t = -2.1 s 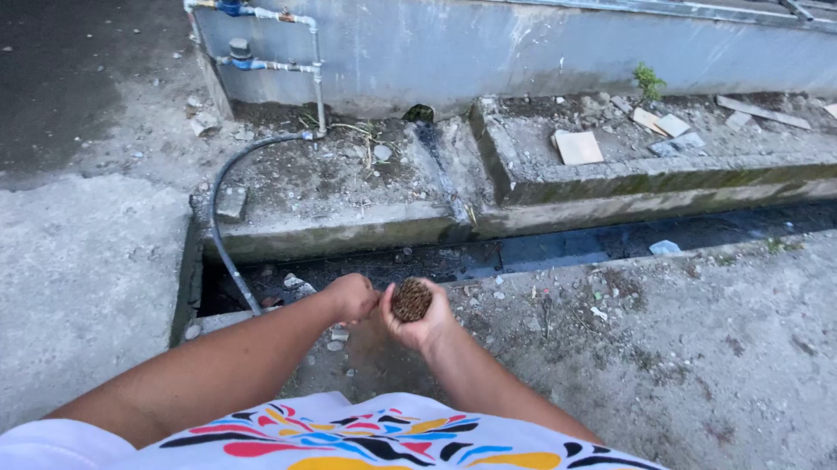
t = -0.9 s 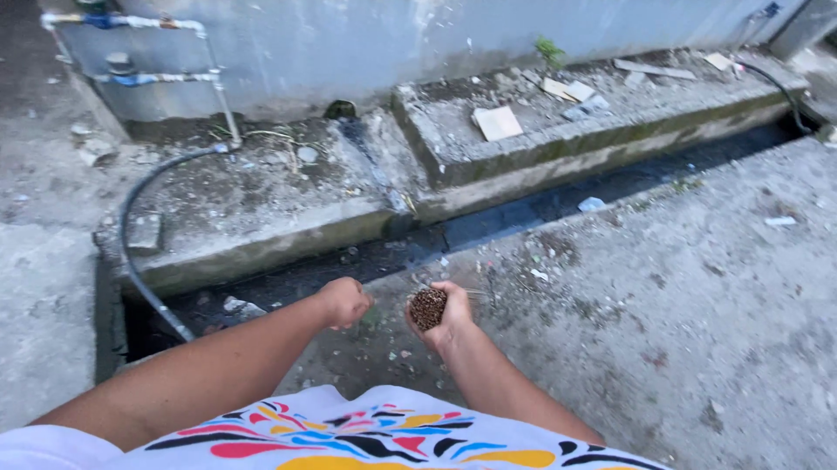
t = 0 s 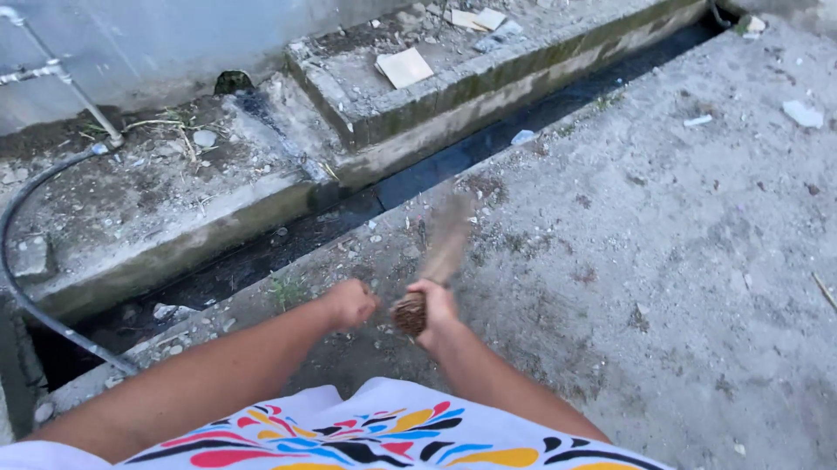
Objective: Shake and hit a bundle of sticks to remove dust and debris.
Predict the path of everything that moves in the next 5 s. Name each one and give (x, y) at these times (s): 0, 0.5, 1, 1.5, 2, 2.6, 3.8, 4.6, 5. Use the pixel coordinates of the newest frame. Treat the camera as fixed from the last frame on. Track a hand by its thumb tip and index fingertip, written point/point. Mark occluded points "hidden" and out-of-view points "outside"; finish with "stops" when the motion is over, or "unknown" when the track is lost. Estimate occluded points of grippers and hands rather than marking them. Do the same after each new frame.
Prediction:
bundled stick broom: (434, 268) (427, 320) (483, 284) (431, 226) (567, 238) (529, 198) (609, 176) (640, 175) (651, 238)
left hand: (368, 311)/(366, 312) (380, 294)/(369, 302) (376, 281)/(368, 280) (384, 233)/(368, 241) (408, 213)/(410, 215) (490, 225)/(480, 231) (512, 213)/(505, 216) (593, 210)/(586, 211) (574, 211)/(566, 214)
right hand: (413, 285)/(409, 290) (428, 298)/(420, 304) (464, 279)/(461, 284) (442, 230)/(434, 237) (530, 212)/(527, 213) (537, 187)/(533, 191) (578, 168)/(576, 174) (631, 186)/(625, 192) (656, 226)/(653, 225)

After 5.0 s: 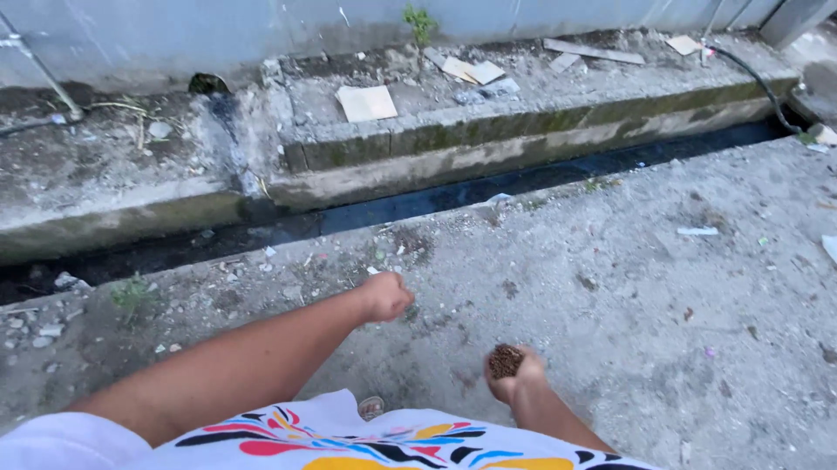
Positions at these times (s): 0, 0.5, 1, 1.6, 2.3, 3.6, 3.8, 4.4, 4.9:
bundled stick broom: (505, 360) (443, 272) (423, 298) (573, 323) (462, 305) (406, 341) (455, 282) (472, 297) (578, 362)
left hand: (403, 305)/(395, 306) (397, 301)/(391, 309) (388, 289)/(375, 303) (444, 281)/(435, 293) (441, 286)/(435, 283) (364, 339)/(359, 343) (377, 322)/(374, 334) (426, 290)/(417, 302) (471, 336)/(463, 336)
right hand: (516, 346)/(511, 344) (434, 278)/(434, 286) (420, 274)/(417, 280) (522, 279)/(510, 282) (460, 318)/(456, 326) (426, 317)/(426, 329) (460, 289)/(459, 298) (488, 293)/(489, 301) (552, 378)/(548, 380)

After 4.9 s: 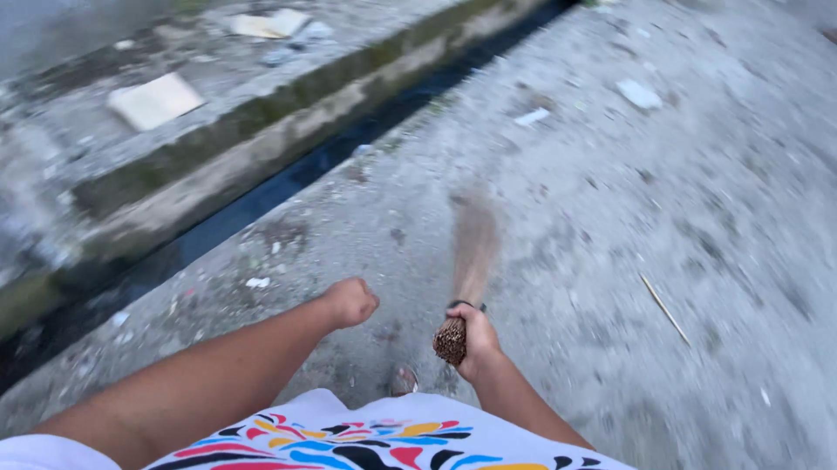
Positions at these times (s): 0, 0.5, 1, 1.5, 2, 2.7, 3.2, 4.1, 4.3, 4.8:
bundled stick broom: (466, 287) (447, 367) (572, 369) (521, 364) (572, 379) (544, 260) (616, 308) (666, 299) (627, 306) (610, 231)
left hand: (372, 304)/(365, 307) (418, 299)/(408, 312) (494, 362)/(497, 373) (492, 323)/(479, 340) (446, 321)/(443, 330) (487, 279)/(485, 284) (590, 282)/(584, 289) (592, 263)/(579, 274) (581, 264)/(569, 275) (584, 271)/(580, 281)
right hand: (449, 312)/(447, 315) (436, 353)/(432, 362) (532, 372)/(537, 377) (520, 368)/(513, 374) (529, 343)/(529, 346) (540, 275)/(534, 278) (639, 300)/(622, 296) (628, 286)/(624, 291) (631, 291)/(624, 290) (619, 268)/(606, 271)

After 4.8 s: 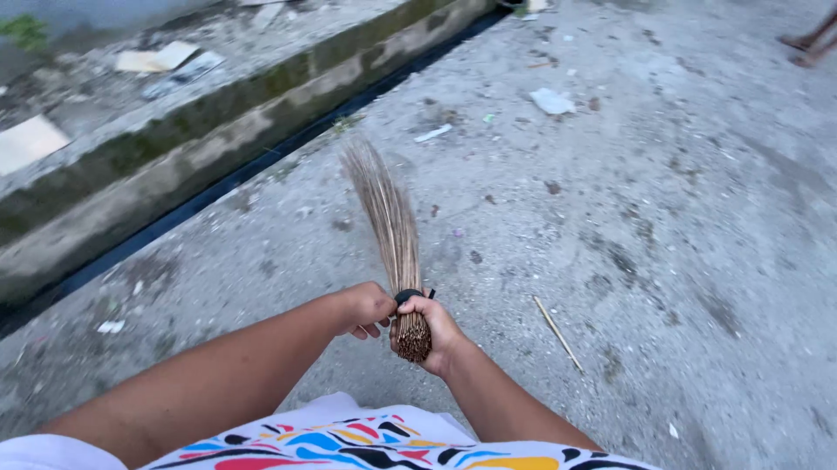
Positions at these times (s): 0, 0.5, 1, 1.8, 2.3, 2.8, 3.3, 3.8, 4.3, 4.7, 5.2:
bundled stick broom: (399, 261) (560, 393) (490, 314) (476, 274) (472, 205) (526, 228) (542, 165) (502, 176) (527, 155) (504, 136) (645, 169)
left hand: (394, 305)/(395, 316) (439, 314)/(435, 322) (493, 309)/(486, 320) (430, 253)/(422, 264) (446, 231)/(440, 240) (484, 200)/(474, 218) (506, 187)/(505, 199) (456, 152)/(452, 167) (459, 147)/(452, 161) (475, 144)/(476, 163) (586, 163)/(578, 175)
right hand: (405, 304)/(395, 309) (554, 368)/(550, 372) (500, 337)/(496, 344) (462, 274)/(462, 284) (469, 230)/(466, 234) (517, 216)/(512, 224) (527, 182)/(522, 187) (493, 166)/(493, 173) (494, 144)/(491, 148) (504, 121)/(501, 121) (643, 154)/(639, 158)

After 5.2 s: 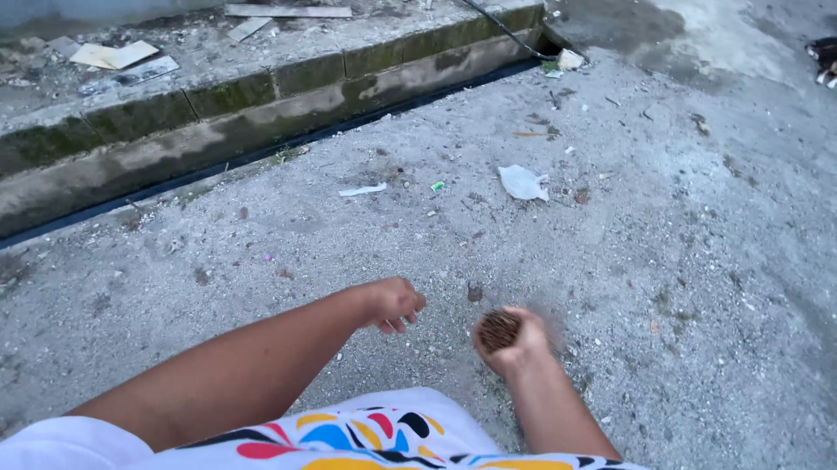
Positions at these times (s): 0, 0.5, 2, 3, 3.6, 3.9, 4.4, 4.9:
bundled stick broom: (500, 330) (424, 293) (483, 302) (555, 364) (489, 298) (507, 320) (451, 255) (515, 298)
left hand: (423, 301)/(419, 310) (391, 317)/(390, 327) (378, 302)/(369, 317) (503, 289)/(505, 298) (455, 292)/(456, 299) (440, 291)/(445, 299) (393, 286)/(391, 295) (438, 274)/(435, 285)
right hand: (503, 309)/(498, 313) (429, 271)/(422, 273) (489, 288)/(475, 283) (563, 347)/(552, 347) (494, 305)/(488, 311) (478, 308)/(475, 311) (454, 235)/(449, 239) (533, 284)/(512, 282)

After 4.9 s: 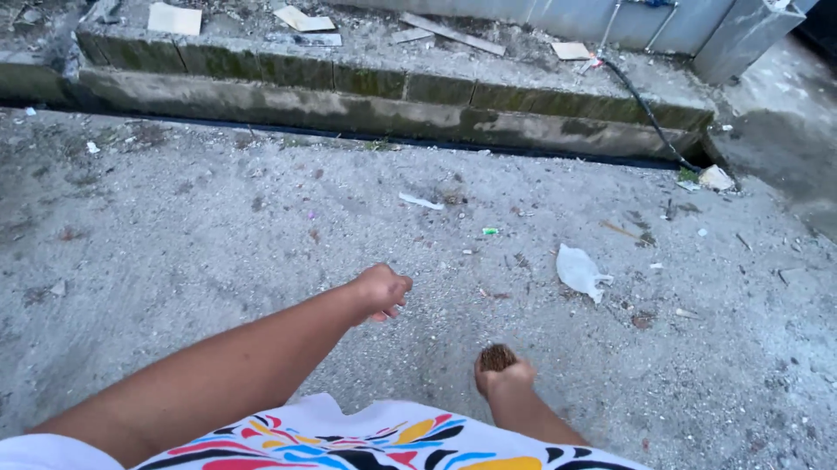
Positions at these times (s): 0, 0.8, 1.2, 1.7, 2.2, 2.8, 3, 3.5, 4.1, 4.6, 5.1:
bundled stick broom: (497, 358) (558, 324) (510, 291) (424, 349) (498, 252) (371, 322) (440, 282) (382, 319) (425, 286) (425, 171) (280, 211)
left hand: (410, 286)/(405, 296) (487, 321)/(484, 324) (443, 286)/(441, 298) (406, 307)/(399, 332) (416, 292)/(403, 306) (304, 307)/(302, 322) (324, 306)/(322, 319) (370, 285)/(363, 298) (421, 251)/(417, 261) (332, 230)/(327, 245) (243, 209)/(242, 227)
right hand: (523, 355)/(502, 341) (526, 298)/(520, 301) (519, 273)/(511, 273) (415, 321)/(404, 340) (488, 272)/(486, 279) (411, 299)/(407, 314) (447, 269)/(446, 277) (399, 303)/(396, 320) (440, 282)/(438, 292) (434, 194)/(428, 207) (305, 193)/(298, 210)

